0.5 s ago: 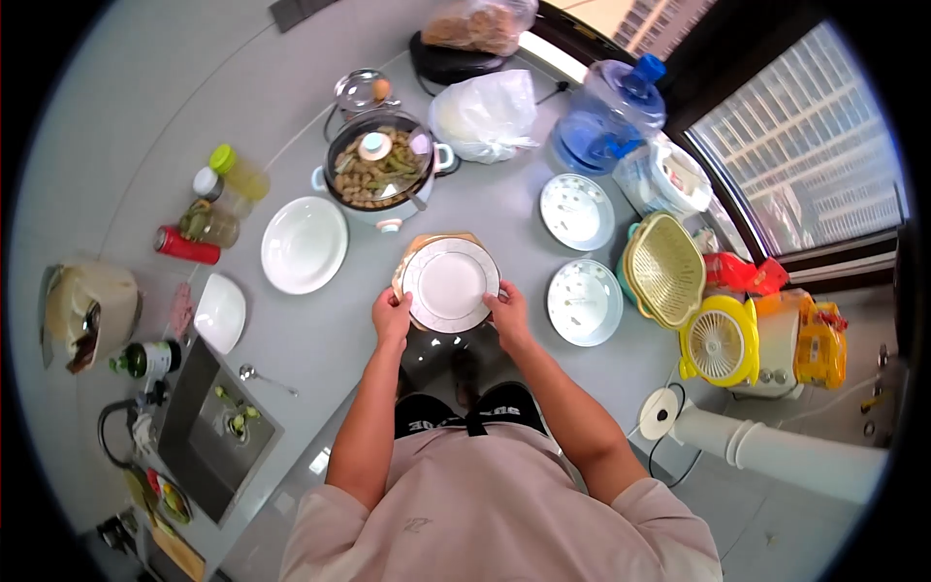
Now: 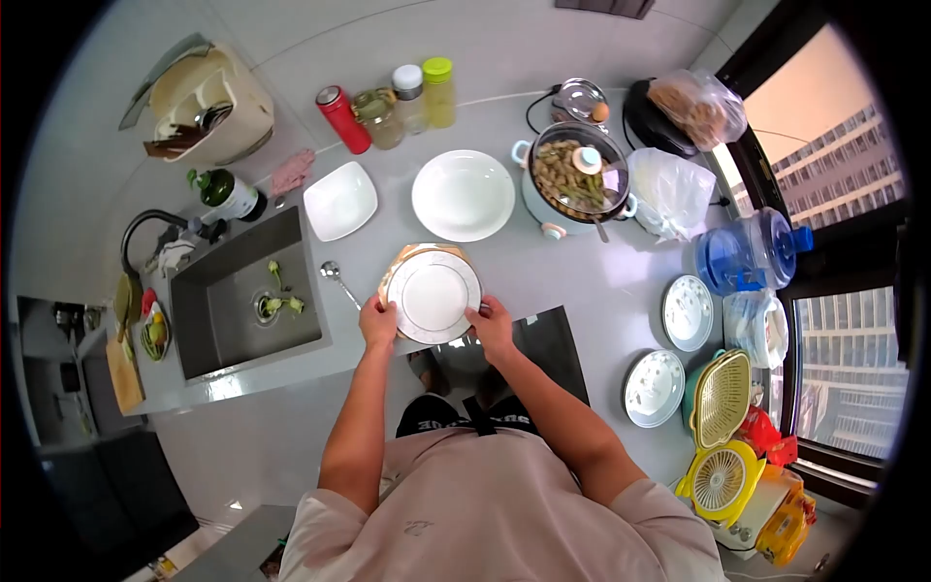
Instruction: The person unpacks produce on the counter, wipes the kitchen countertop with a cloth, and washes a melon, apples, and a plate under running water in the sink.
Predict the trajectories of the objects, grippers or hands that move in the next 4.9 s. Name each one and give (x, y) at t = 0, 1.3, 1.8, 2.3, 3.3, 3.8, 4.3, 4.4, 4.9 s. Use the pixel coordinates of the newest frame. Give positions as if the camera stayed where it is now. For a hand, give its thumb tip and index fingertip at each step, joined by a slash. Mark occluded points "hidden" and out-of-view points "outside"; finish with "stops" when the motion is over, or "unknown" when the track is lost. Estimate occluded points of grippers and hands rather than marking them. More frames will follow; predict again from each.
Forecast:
gold-rimmed white plate with wooden trivet: (433, 294) (401, 279) stops
large plain white round plate: (463, 195) (457, 186) (318, 216) (221, 292) (201, 298) (192, 320) stops
left hand: (393, 303)/(388, 299) (408, 187)/(405, 175) (279, 259)/(281, 249) (200, 316)/(197, 314) (192, 322)/(191, 312) (184, 343)/(179, 328) stops
right hand: (468, 309)/(473, 300) (487, 211)/(490, 210) (359, 221)/(362, 206) (245, 289)/(249, 285) (202, 272)/(212, 238) (179, 291)/(190, 279) stops

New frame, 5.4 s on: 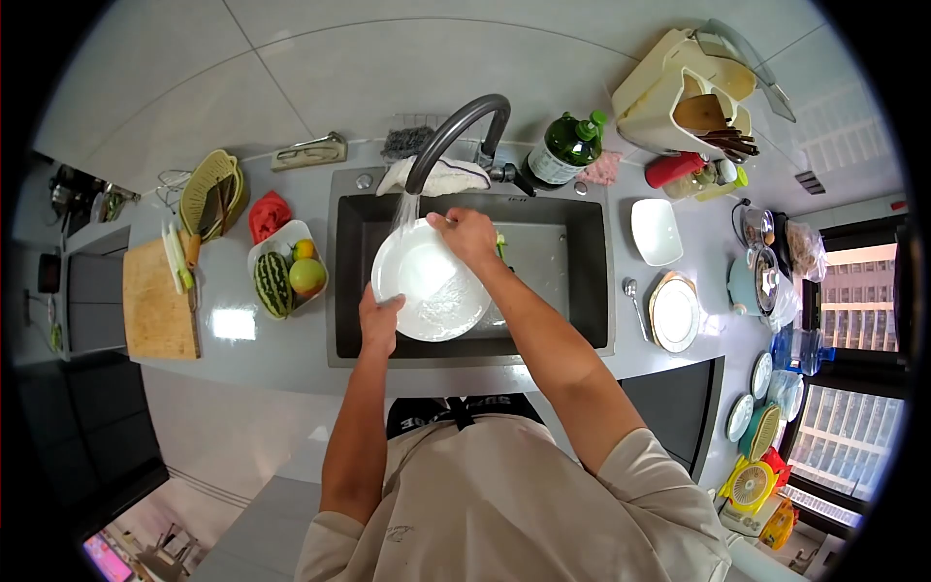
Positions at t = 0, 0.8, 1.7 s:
large plain white round plate: (431, 279) (424, 280) (468, 247)
left hand: (403, 297)/(391, 277) (386, 275)/(382, 273) (420, 242)/(422, 255)
right hand: (431, 221)/(447, 225) (444, 228)/(444, 218) (504, 221)/(526, 185)

